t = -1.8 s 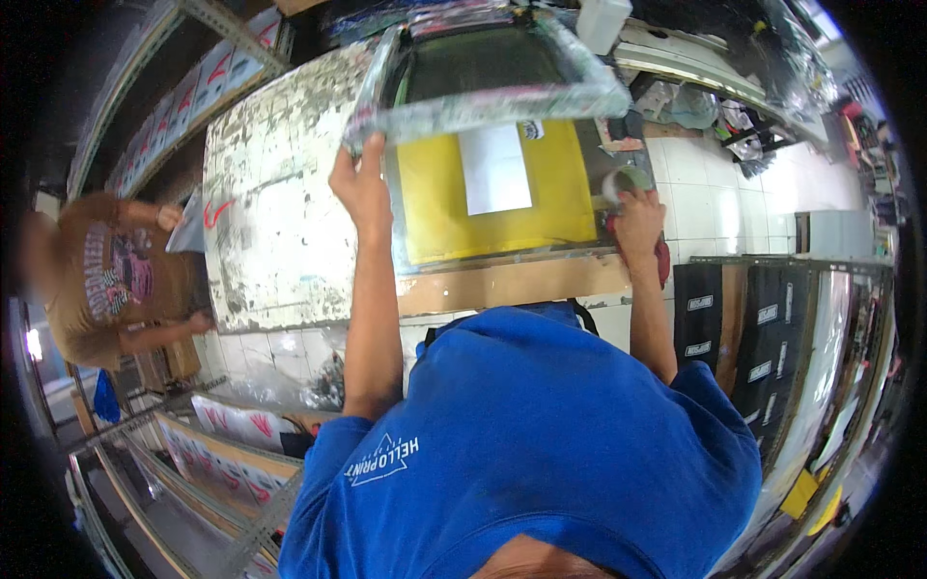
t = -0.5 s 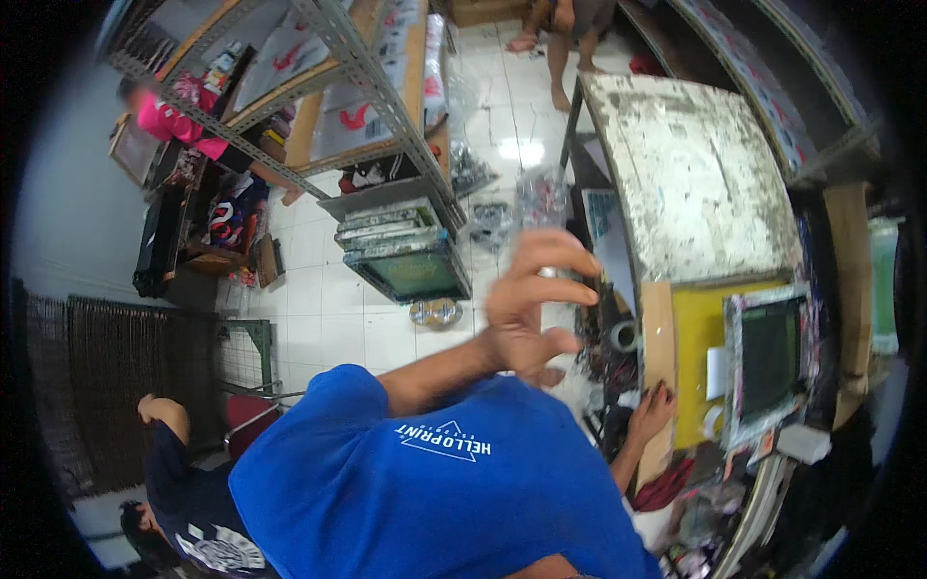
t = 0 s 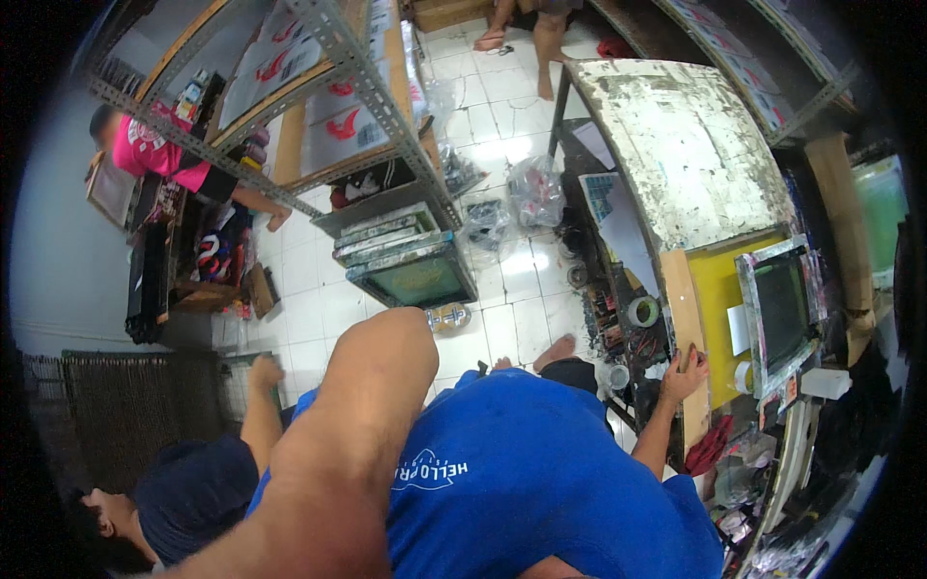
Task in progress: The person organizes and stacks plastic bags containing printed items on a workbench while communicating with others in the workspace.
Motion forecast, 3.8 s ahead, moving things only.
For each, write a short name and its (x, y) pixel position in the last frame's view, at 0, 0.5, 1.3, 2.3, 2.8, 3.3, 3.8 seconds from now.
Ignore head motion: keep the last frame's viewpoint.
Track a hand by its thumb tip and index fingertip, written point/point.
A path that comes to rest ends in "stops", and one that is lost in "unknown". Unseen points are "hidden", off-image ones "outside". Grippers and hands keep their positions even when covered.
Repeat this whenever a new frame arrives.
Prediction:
right hand: (679, 352)/(693, 343) (675, 356)/(690, 352) (673, 314)/(684, 313) (675, 314)/(689, 308) (677, 310)/(689, 305) (678, 315)/(692, 308) (629, 392)/(643, 378)

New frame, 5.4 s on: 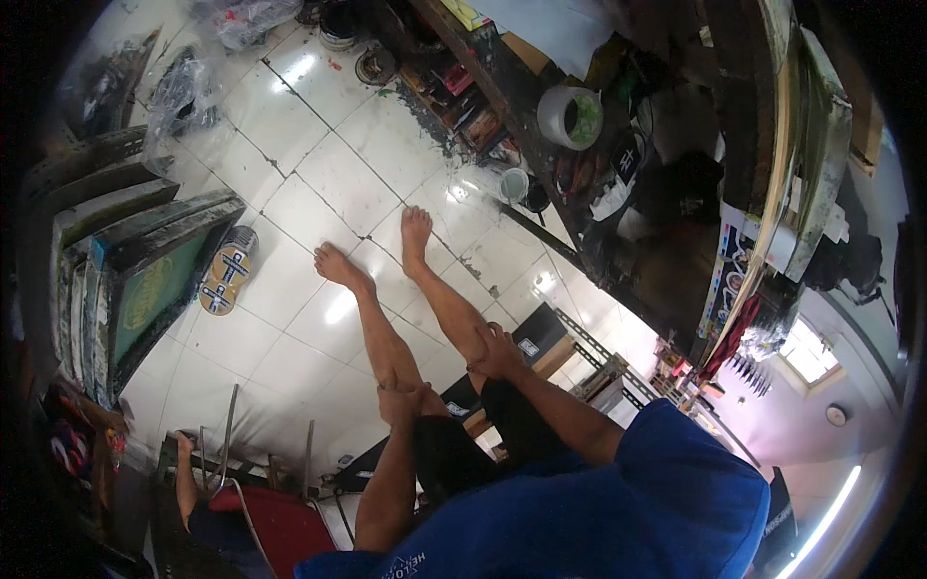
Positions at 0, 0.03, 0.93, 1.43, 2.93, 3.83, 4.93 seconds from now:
left hand: (428, 387)/(390, 368) (427, 386)/(390, 368) (387, 363)/(360, 348) (307, 349)/(287, 336) unknown
right hand: (469, 368)/(480, 324) (469, 367)/(479, 323) (484, 319)/(485, 304) (506, 304)/(494, 302) (538, 254)/(535, 248) (360, 304)/(343, 307) (362, 307)/(355, 305)

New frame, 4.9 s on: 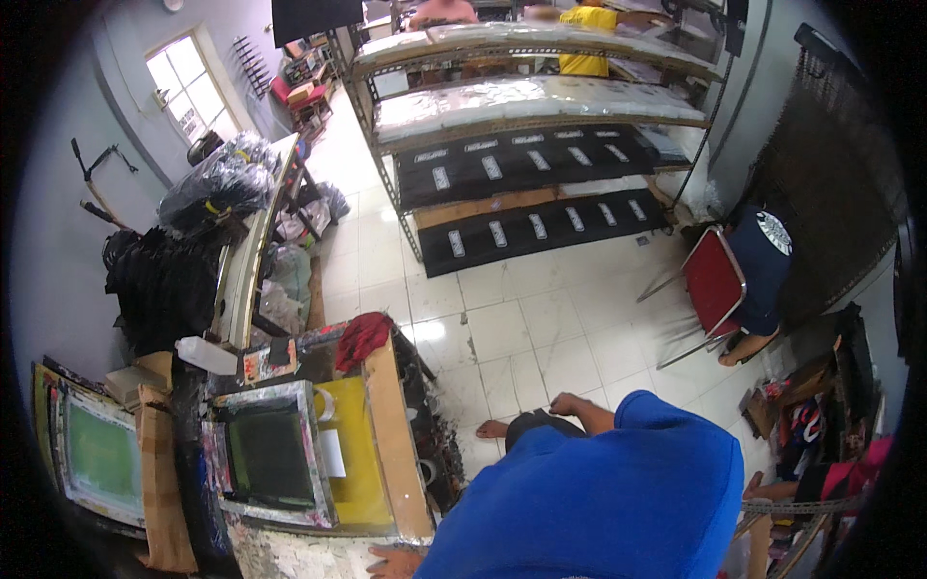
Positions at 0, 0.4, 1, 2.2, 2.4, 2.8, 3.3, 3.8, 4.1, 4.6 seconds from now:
left hand: (375, 534)/(365, 555) (387, 473)/(370, 497) (390, 437)/(365, 456) (367, 443)/(345, 462) (366, 444)/(343, 463) (365, 484)/(346, 504) (382, 546)/(385, 572) (379, 537)/(383, 566) (380, 533)/(383, 562) outside
right hand: (547, 415)/(550, 410) (580, 433)/(579, 428) (580, 381)/(582, 379) (577, 379)/(578, 379) (575, 376)/(576, 376) (574, 380)/(576, 381) (572, 358)/(572, 357) (412, 350)/(403, 349) (376, 428)/(362, 433) (321, 570)/(292, 575)

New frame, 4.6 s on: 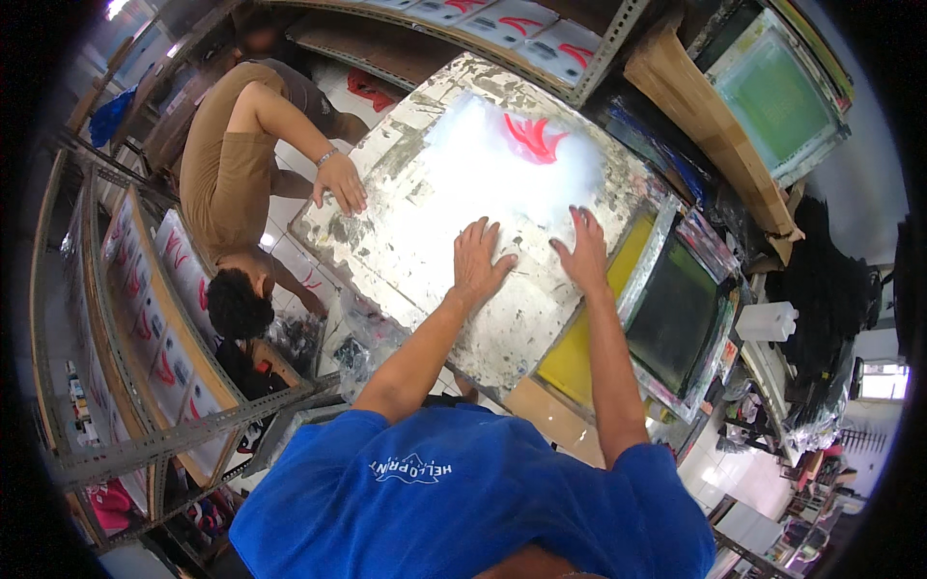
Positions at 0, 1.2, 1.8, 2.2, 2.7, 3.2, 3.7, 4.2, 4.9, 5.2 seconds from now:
stack of red-printed plastic bags: (517, 153) (493, 154) (481, 142) stops
clear plastic bag with red print: hidden hidden (447, 134) (451, 158) (464, 155) (488, 127) (496, 149) (489, 148) hidden hidden
left hand: (516, 260)/(497, 228) (508, 211)/(462, 178) (450, 184)/(414, 162) (455, 207)/(432, 183) (459, 205)/(437, 179) (466, 206)/(444, 179) (468, 206)/(449, 183) (468, 206)/(446, 182) (467, 201)/(442, 176) (457, 201)/(438, 175)
right hand: (554, 242)/(573, 208) (535, 164)/(563, 151) (535, 140)/(551, 132) (514, 207)/(535, 180) (499, 201)/(500, 193) (563, 119)/(559, 119) (567, 168)/(570, 166) (550, 178)/(581, 152) (517, 315)/(526, 281) (577, 395)/(587, 376)

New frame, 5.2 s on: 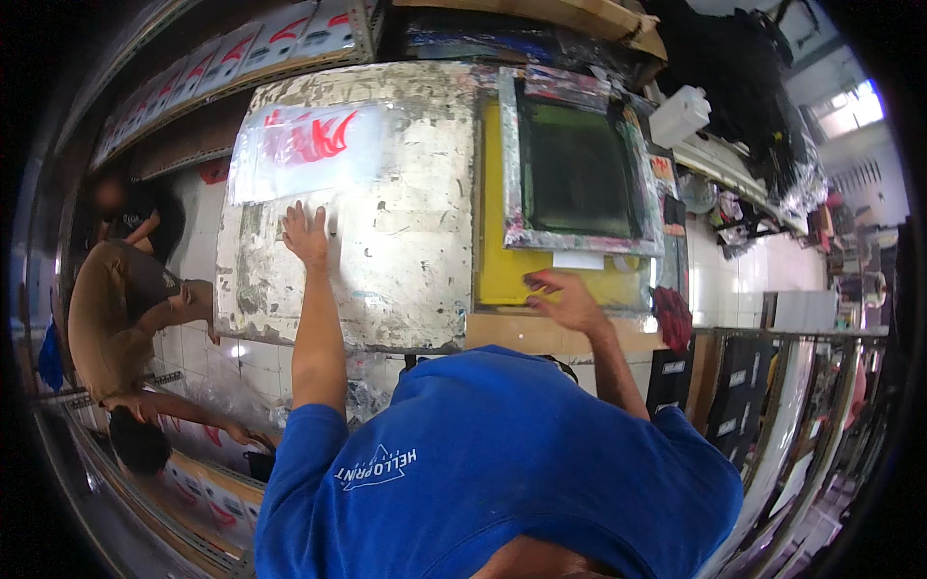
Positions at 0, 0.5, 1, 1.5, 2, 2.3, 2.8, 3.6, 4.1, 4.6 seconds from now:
left hand: (325, 210)/(299, 201) (356, 252)/(325, 236) unknown
right hand: (531, 301)/(529, 278) (628, 305)/(631, 298) (620, 292)/(628, 289) (618, 291)/(625, 290) (620, 289)/(628, 288) (623, 282)/(630, 280) (624, 279)/(634, 279) (621, 282)/(630, 278) (620, 283)/(628, 286) (618, 279)/(628, 274)

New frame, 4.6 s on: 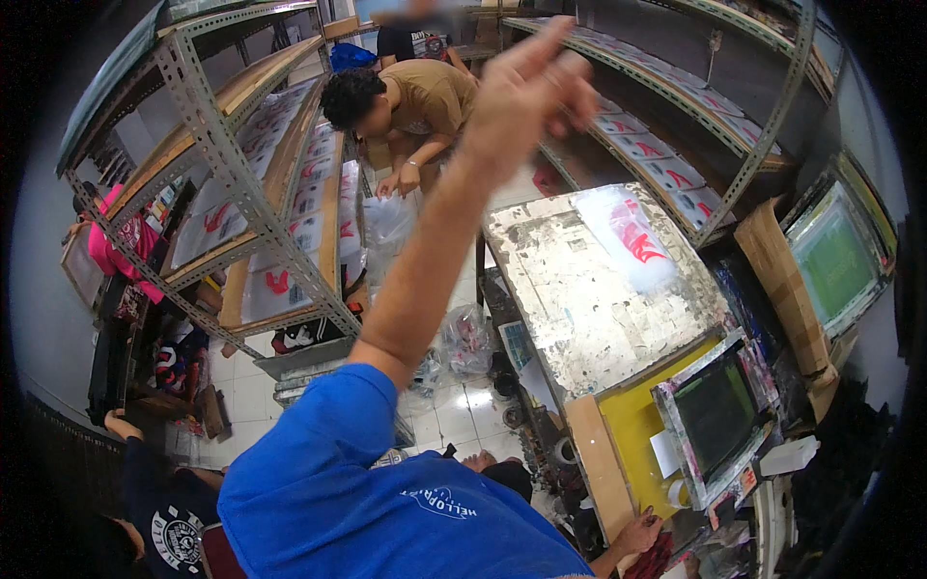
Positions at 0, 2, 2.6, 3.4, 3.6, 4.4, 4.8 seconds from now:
left hand: (580, 69)/(570, 28) (607, 119)/(585, 54) (590, 189)/(580, 148) (515, 468)/(532, 431) (522, 460)/(539, 418) (539, 473)/(568, 435) (592, 311)/(581, 252)

